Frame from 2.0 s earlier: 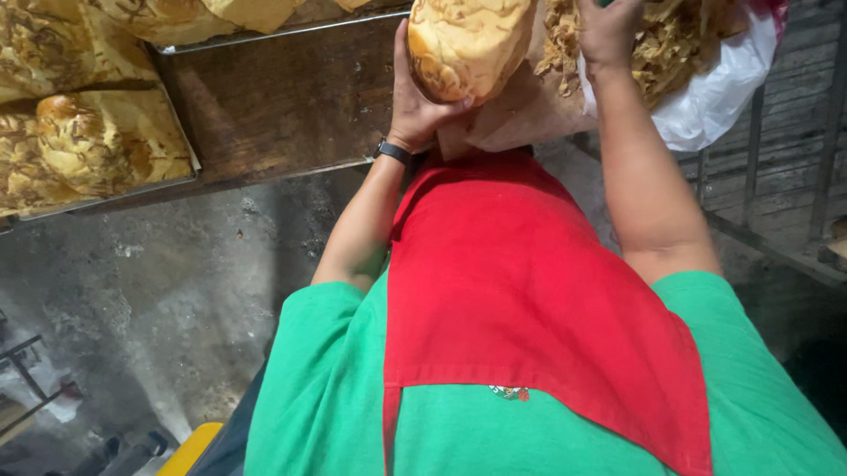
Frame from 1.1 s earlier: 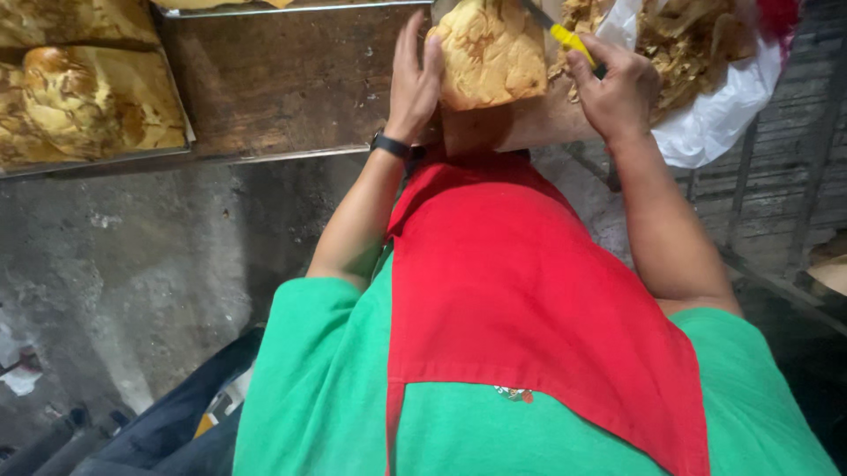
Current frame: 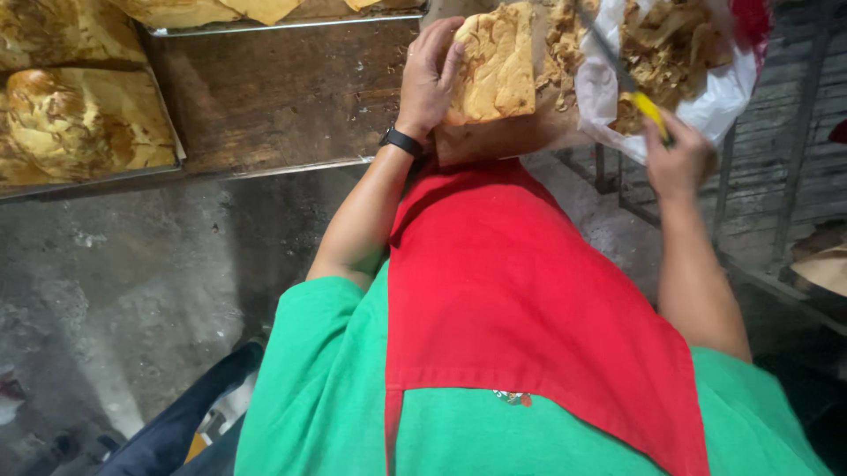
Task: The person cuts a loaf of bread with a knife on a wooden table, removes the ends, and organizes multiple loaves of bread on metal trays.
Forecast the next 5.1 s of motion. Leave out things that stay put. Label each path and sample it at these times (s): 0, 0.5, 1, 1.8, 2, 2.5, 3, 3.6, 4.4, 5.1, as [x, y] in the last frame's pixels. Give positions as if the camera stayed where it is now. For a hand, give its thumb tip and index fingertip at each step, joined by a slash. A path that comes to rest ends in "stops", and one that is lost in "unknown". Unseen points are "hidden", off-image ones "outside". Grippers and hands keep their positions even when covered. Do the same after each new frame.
square bread loaf: [490, 66] [487, 71] [468, 52] [502, 39] [500, 42] [501, 34] [505, 41] [504, 56] [511, 60] [447, 94]
knife with yellow and green handle: [633, 93] [540, 1] [700, 37] [588, 111] [583, 102] [578, 80] [568, 64] [619, 118] [576, 98] [596, 33]
left hand: [463, 45]/[460, 22] [492, 15]/[485, 0] unknown
right hand: [641, 121]/[652, 107] [516, 4]/[520, 1] [665, 67]/[706, 32] [594, 131]/[609, 115] [591, 126]/[606, 111] [591, 115]/[605, 102] [565, 89]/[563, 95] [613, 134]/[622, 127] [567, 121]/[580, 107] [541, 66]/[545, 67]

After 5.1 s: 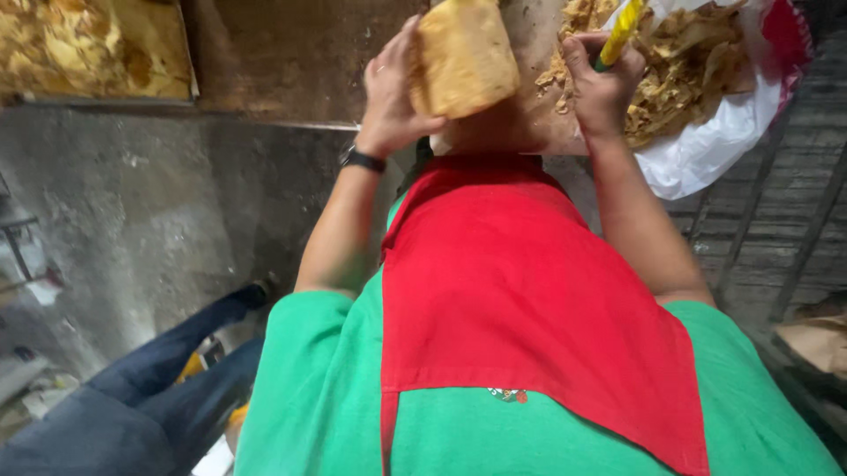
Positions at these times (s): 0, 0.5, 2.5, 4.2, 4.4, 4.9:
square bread loaf: [464, 57] [439, 93] outside hidden hidden hidden
knife with yellow and green handle: [630, 16] [579, 18] outside stops
left hand: [445, 118]/[413, 24] [423, 151]/[365, 81] outside [149, 32]/outside outside [440, 38]/outside
right hand: [567, 44]/[572, 47] [577, 78]/[593, 38] outside outside outside [556, 37]/[553, 13]

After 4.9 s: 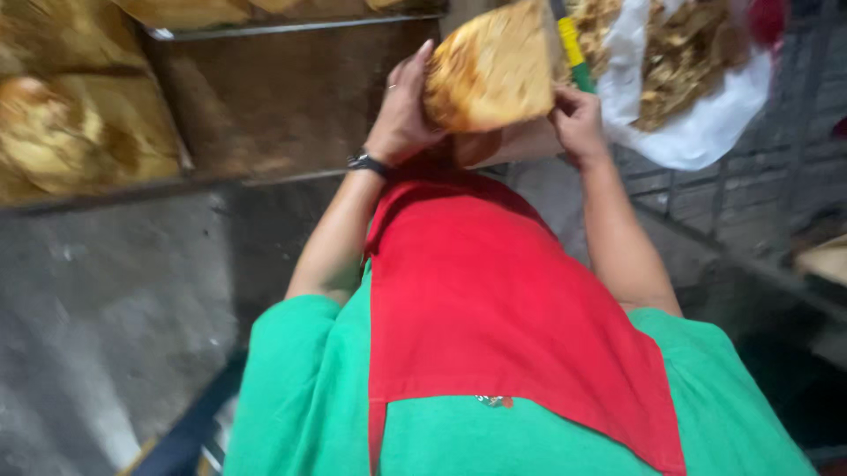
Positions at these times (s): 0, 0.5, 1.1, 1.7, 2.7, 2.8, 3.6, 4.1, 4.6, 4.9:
bread loaf with browned top: [492, 69] [473, 86] [475, 88] [476, 88] [471, 64] [469, 62] [468, 64] [473, 65] [475, 64] [474, 57]
knife with yellow and green handle: [566, 26] [559, 30] [552, 97] [575, 98] hidden hidden [555, 101] [545, 88] [554, 84] [564, 93]
left hand: [457, 129]/[431, 42] [447, 83]/[425, 44] [445, 84]/[431, 48] [445, 86]/[435, 50] [471, 115]/[417, 42] [472, 107]/[414, 38] [474, 103]/[418, 34] stops
right hand: [553, 105]/[548, 86] [563, 68]/[570, 16] [563, 112]/[569, 84] [581, 115]/[588, 92] unknown

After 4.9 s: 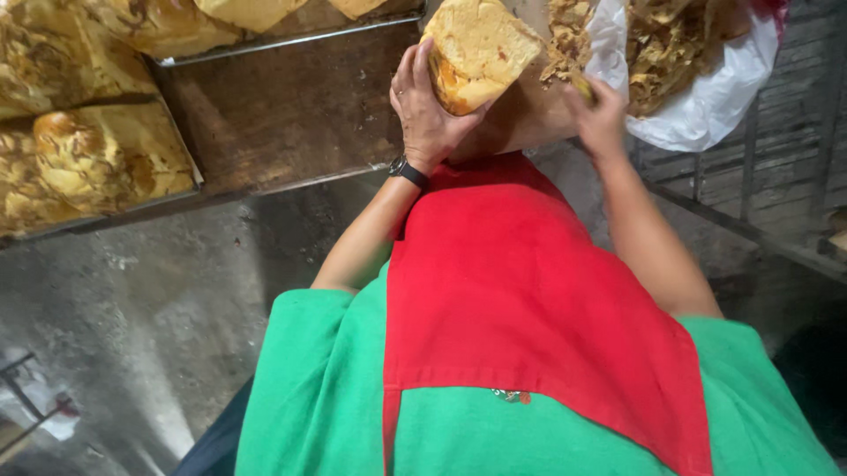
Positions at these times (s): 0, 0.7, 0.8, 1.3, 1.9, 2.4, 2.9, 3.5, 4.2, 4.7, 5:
bread loaf with browned top: [479, 53] [488, 61] [485, 65] [472, 69] [492, 73] [497, 77] [497, 69] [495, 68] [490, 52] [484, 53] [485, 57]
knife with yellow and green handle: [577, 82] [733, 12] [729, 23] [563, 29] [545, 46] [554, 55] [573, 51] [605, 112] outside [544, 44] [608, 114]
left hand: [487, 103]/[423, 40] [468, 138]/[406, 62] [468, 138]/[407, 60] [458, 106]/[407, 33] [435, 62]/[419, 36] [464, 60]/[455, 29] [462, 58]/[455, 28] [461, 58]/[450, 24] [482, 115]/[440, 35] [486, 72]/[427, 9] [485, 79]/[429, 13]
right hand: [567, 86]/[573, 78] [693, 22]/outside [699, 35]/[735, 5] [551, 43]/[556, 31] [558, 64]/[566, 42] [577, 84]/[587, 61] [586, 78]/[598, 59] [609, 120]/[612, 115] outside [559, 63]/[570, 44] [603, 117]/[615, 98]

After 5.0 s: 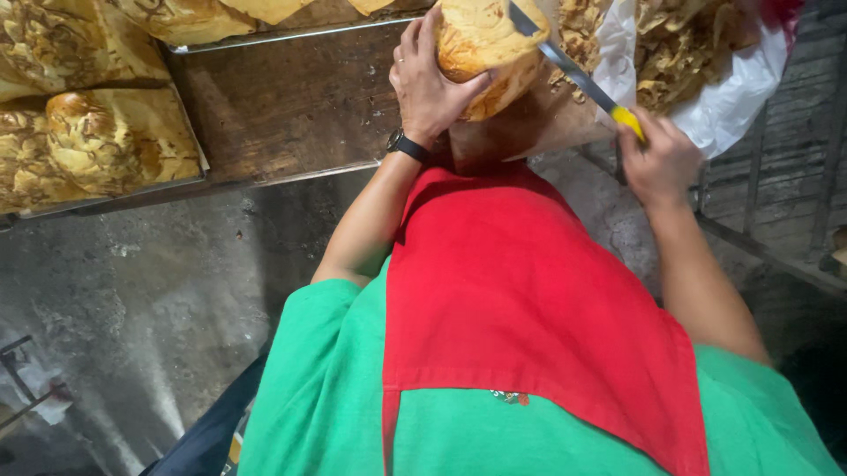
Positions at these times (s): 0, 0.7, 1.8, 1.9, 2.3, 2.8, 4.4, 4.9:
bread loaf with browned top: [490, 53] [500, 51] [474, 100] [467, 102] [459, 115] [419, 121] hidden hidden
knife with yellow and green handle: [615, 112] [569, 36] outside stops
left hand: [489, 75]/[433, 6] [513, 104]/[458, 12] [483, 171]/[437, 105] [483, 171]/[436, 106] [481, 177]/[431, 115] [440, 186]/[362, 156] [86, 34]/outside [113, 7]/outside
right hand: [610, 116]/[623, 96] [562, 60]/[558, 71] [540, 110]/[533, 103] [521, 86]/[516, 76] [470, 90]/[466, 82] outside unknown

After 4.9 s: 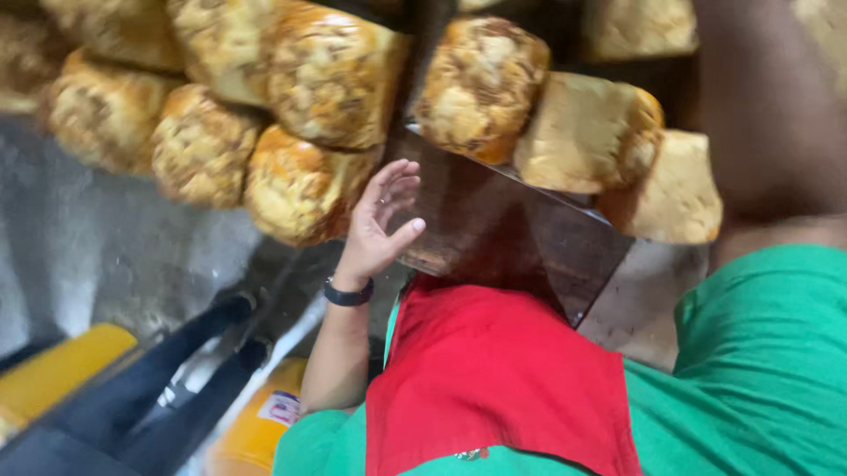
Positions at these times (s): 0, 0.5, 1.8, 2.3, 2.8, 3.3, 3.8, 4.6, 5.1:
bread loaf with browned top: hidden [452, 18] [452, 18] hidden hidden hidden hidden outside outside
left hand: [419, 227]/[402, 168] [434, 220]/[427, 167] [429, 218]/[420, 173] [427, 231]/[416, 184] [427, 249]/[412, 209] [425, 256]/[410, 220] [423, 258]/[408, 224] [421, 262]/[412, 238] [427, 240]/[412, 213]

